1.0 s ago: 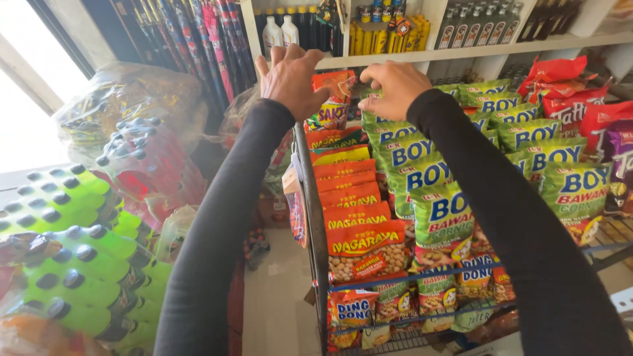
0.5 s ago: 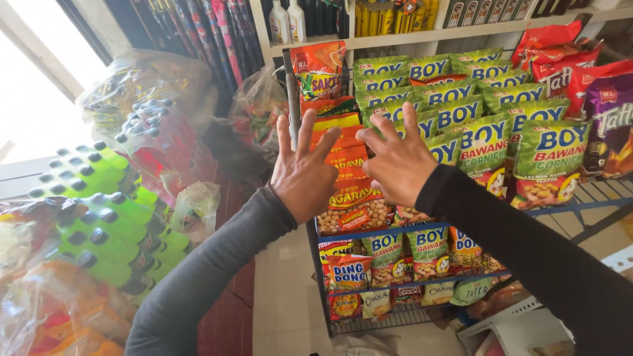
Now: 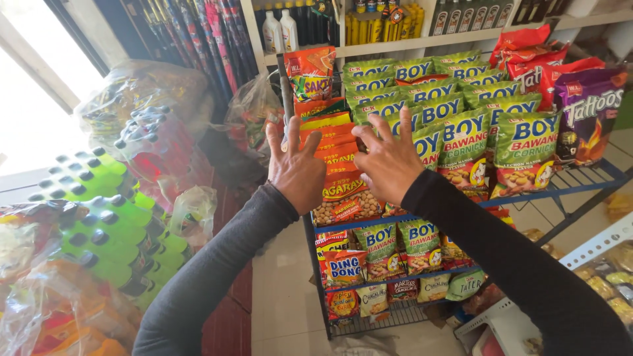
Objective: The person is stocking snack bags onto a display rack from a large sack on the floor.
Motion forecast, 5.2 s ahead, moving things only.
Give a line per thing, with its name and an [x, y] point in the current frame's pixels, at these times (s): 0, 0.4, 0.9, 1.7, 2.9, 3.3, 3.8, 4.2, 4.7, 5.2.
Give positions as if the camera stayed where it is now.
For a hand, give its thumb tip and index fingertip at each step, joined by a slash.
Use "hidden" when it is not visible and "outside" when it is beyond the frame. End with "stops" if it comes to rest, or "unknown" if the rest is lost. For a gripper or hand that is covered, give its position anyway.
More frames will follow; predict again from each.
left hand: [313, 189]/[315, 177] [324, 184]/[317, 169] [335, 272]/[329, 250] outside outside outside outside outside outside outside
right hand: [369, 178]/[366, 166] [375, 182]/[373, 160] [477, 271]/[482, 249] outside outside outside outside outside outside outside

